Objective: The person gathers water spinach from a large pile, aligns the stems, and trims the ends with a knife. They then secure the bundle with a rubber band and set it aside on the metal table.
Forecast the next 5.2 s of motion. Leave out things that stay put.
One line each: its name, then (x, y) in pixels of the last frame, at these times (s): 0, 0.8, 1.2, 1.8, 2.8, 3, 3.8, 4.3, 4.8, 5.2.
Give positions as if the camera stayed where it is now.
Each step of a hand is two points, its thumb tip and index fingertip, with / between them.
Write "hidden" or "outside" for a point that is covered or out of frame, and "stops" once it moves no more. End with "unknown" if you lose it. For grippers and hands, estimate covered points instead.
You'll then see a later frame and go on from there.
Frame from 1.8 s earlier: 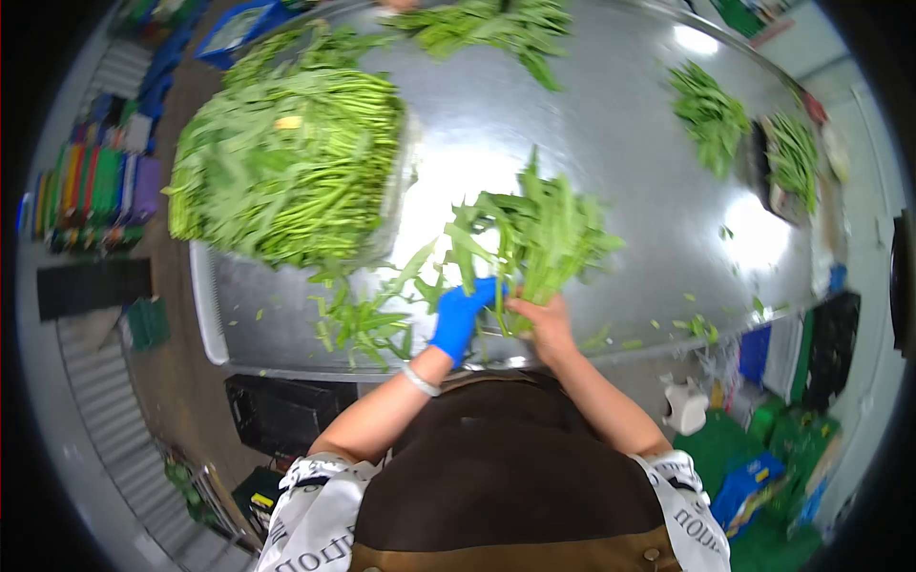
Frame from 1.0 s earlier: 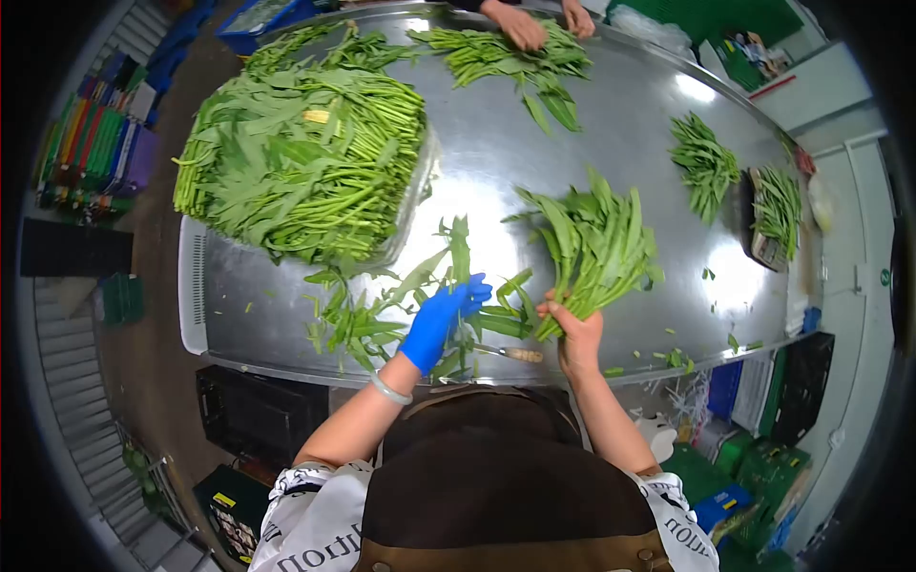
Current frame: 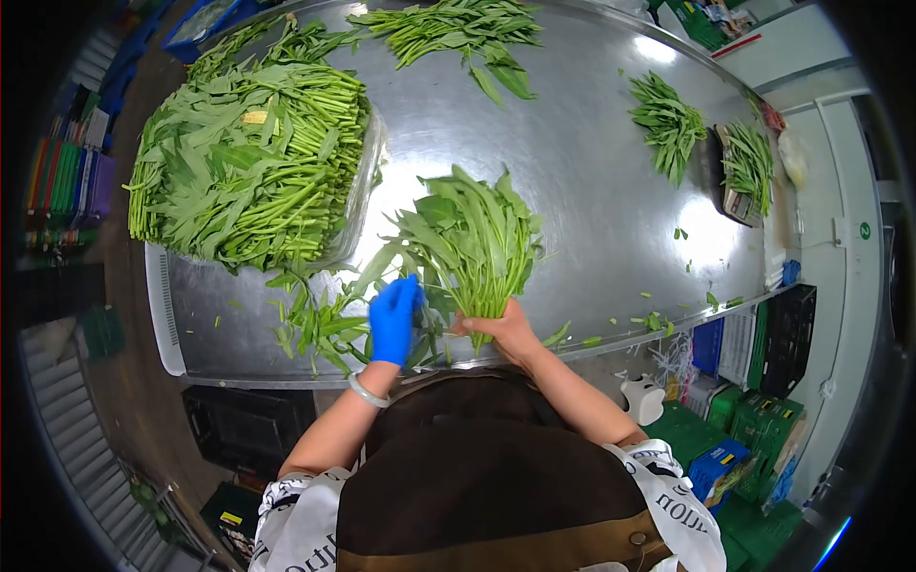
fan-shaped bunch of water spinach: (479, 250) (499, 254) (495, 251) (494, 263) (483, 267) (476, 271) (527, 246) (454, 263) (488, 264) (428, 337)
left hand: (416, 284)/(417, 294) (366, 273)/(360, 264) (449, 298)/(444, 289) (467, 298)/(465, 292) (463, 318)/(476, 300) (470, 322)/(483, 307) (437, 354)/(444, 328) (446, 295)/(447, 271) (401, 275)/(433, 260) (399, 314)/(420, 302)
right hand: (466, 322)/(463, 307) (484, 324)/(484, 299) (478, 339)/(475, 315) (488, 329)/(484, 307) (488, 319)/(484, 313) (489, 322)/(481, 315) (501, 303)/(504, 274) (477, 361)/(475, 342) (529, 344)/(531, 336) (567, 373)/(566, 351)

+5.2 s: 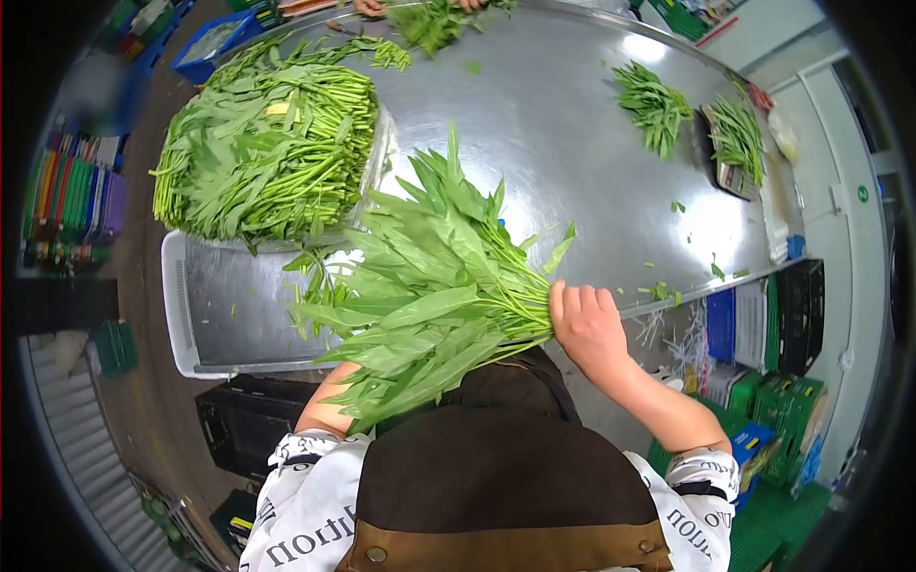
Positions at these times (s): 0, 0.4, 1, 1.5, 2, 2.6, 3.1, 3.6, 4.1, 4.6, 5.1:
fan-shaped bunch of water spinach: (437, 286) (478, 267) (620, 155) (653, 184) (678, 174) stops
long-stemmed bunch of water spinach: hidden hidden hidden hidden hidden (259, 181) (247, 180) (246, 168) (240, 163) (270, 152) (223, 154)
left hand: (409, 271)/(429, 263) (430, 258)/(443, 250) (450, 182)/(461, 176) (480, 231)/(489, 230) (470, 225)/(474, 227) (293, 206)/(270, 142) (280, 201)/(285, 162) (256, 193)/(253, 150) (229, 168)/(224, 142) (270, 173)/(267, 120) (216, 156)/(206, 123)
right hand: (572, 309)/(568, 285) (620, 278)/(613, 253) (696, 202)/(688, 191) (714, 200)/(715, 197) (660, 229)/(655, 216) (537, 262)/(532, 256) (354, 211)/(341, 177) (272, 176)/(265, 146) (301, 180)/(293, 140) (289, 169)/(289, 155) (269, 172)/(262, 136)

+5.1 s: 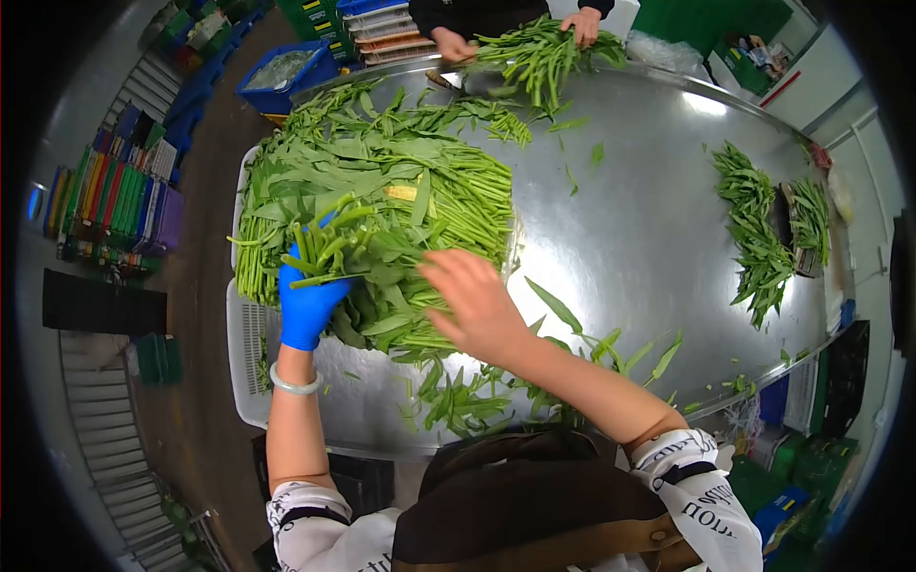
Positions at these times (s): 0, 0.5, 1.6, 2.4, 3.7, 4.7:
long-stemmed bunch of water spinach: (361, 269) (399, 274) (279, 383) (516, 447) (559, 408) (611, 419)
small knife with wooden handle: hidden hidden hidden (601, 411) (622, 398) (638, 383)
left hand: (352, 270)/(331, 221) (390, 297)/(383, 233) (138, 398)/(128, 386) (523, 415)/(527, 386) (545, 378)/(535, 344) (558, 381)/(553, 352)
right hand: (435, 307)/(429, 265) (431, 297)/(421, 277) (459, 372)/(448, 325) (616, 414)/(611, 404) (629, 399)/(627, 385) (625, 455)/(622, 398)

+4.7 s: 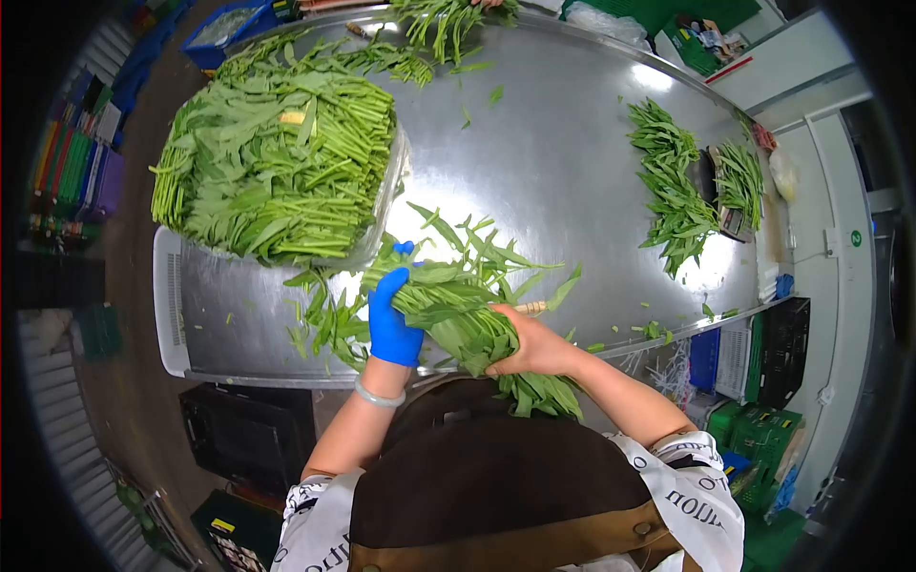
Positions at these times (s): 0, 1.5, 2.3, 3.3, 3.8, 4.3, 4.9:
long-stemmed bunch of water spinach: (465, 322) (496, 321) (504, 348) (520, 303) (525, 322) (514, 327) (512, 339)
left hand: (400, 271)/(402, 247) (413, 275)/(419, 268) (466, 317)/(460, 288) (467, 295)/(462, 283) (399, 276)/(389, 272) (468, 306)/(466, 321) (503, 343)/(511, 329)
right hand: (492, 370)/(487, 308) (570, 334)/(533, 299) (561, 338)/(516, 329) (540, 358)/(537, 310) (548, 371)/(537, 333) (530, 376)/(522, 323) (527, 378)/(515, 342)

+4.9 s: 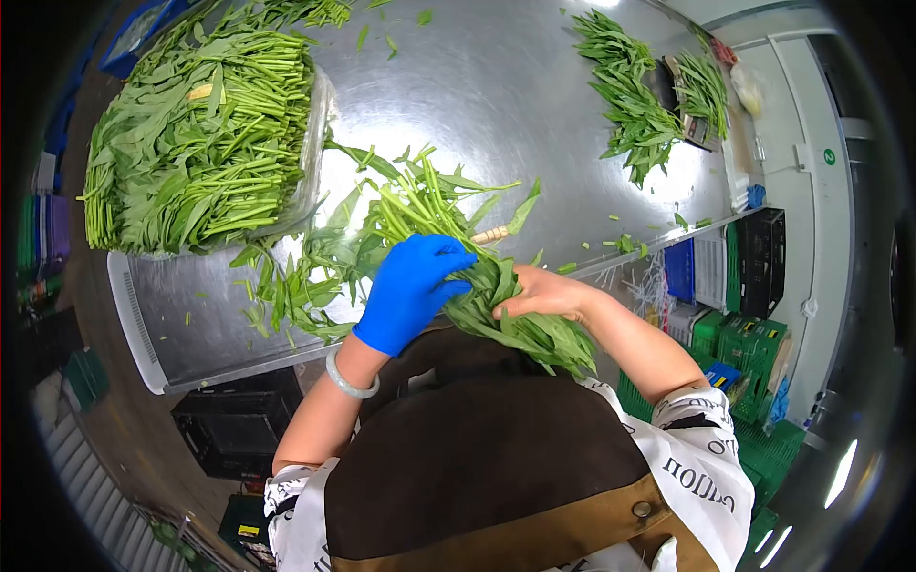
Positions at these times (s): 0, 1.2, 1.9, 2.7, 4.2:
long-stemmed bunch of water spinach: (469, 275) (481, 265) (465, 281) (355, 242) (393, 298)
left hand: (460, 282)/(466, 265) (383, 250)/(381, 238) (424, 250)/(420, 237) (356, 225)/(365, 182) (415, 315)/(428, 280)
right hand: (494, 317)/(475, 277) (518, 322)/(495, 267) (510, 324)/(501, 268) (400, 339)/(399, 242) (451, 266)/(430, 257)

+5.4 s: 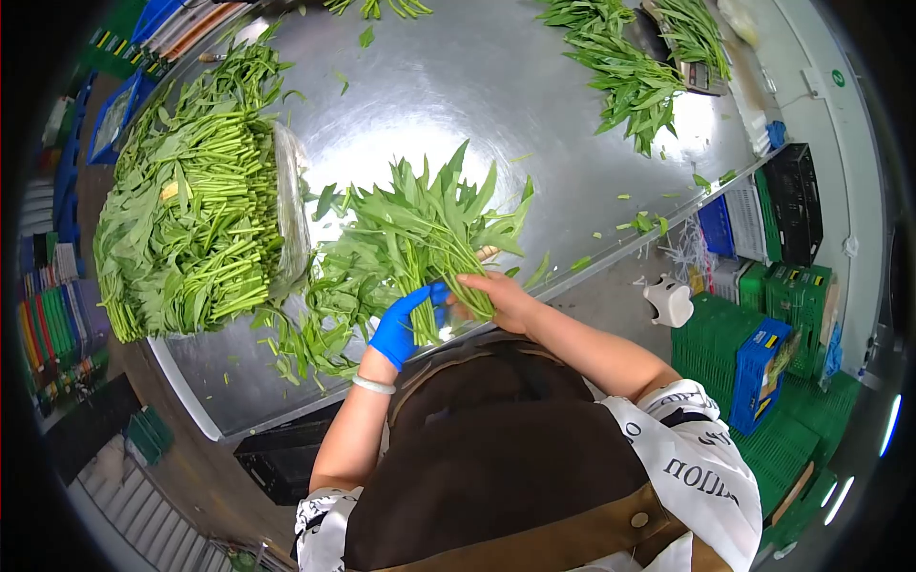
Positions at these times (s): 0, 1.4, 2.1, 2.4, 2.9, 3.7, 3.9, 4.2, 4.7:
long-stemmed bunch of water spinach: (422, 243) (376, 230) (569, 139) (646, 113) (632, 121) (643, 101) stops
loose water spinach leaf scraps: (351, 279) (351, 279) (351, 279) (351, 279) (351, 279) (409, 252) (378, 261) (337, 315) (242, 407)
left hand: (424, 290)/(441, 287) (420, 310)/(420, 297) (527, 272)/(524, 264) (539, 242)/(532, 234) (542, 229)/(532, 221) (414, 221)/(390, 187) (435, 224)/(420, 198) (365, 320)/(353, 308) (217, 334)/(197, 311)
right hand: (460, 276)/(454, 286) (438, 331)/(455, 310) (642, 162)/(641, 144) (700, 113)/(693, 95) (686, 119)/(694, 117) (532, 228)/(515, 216) (490, 258)/(480, 254) (531, 246)/(517, 236) (422, 300)/(402, 284)

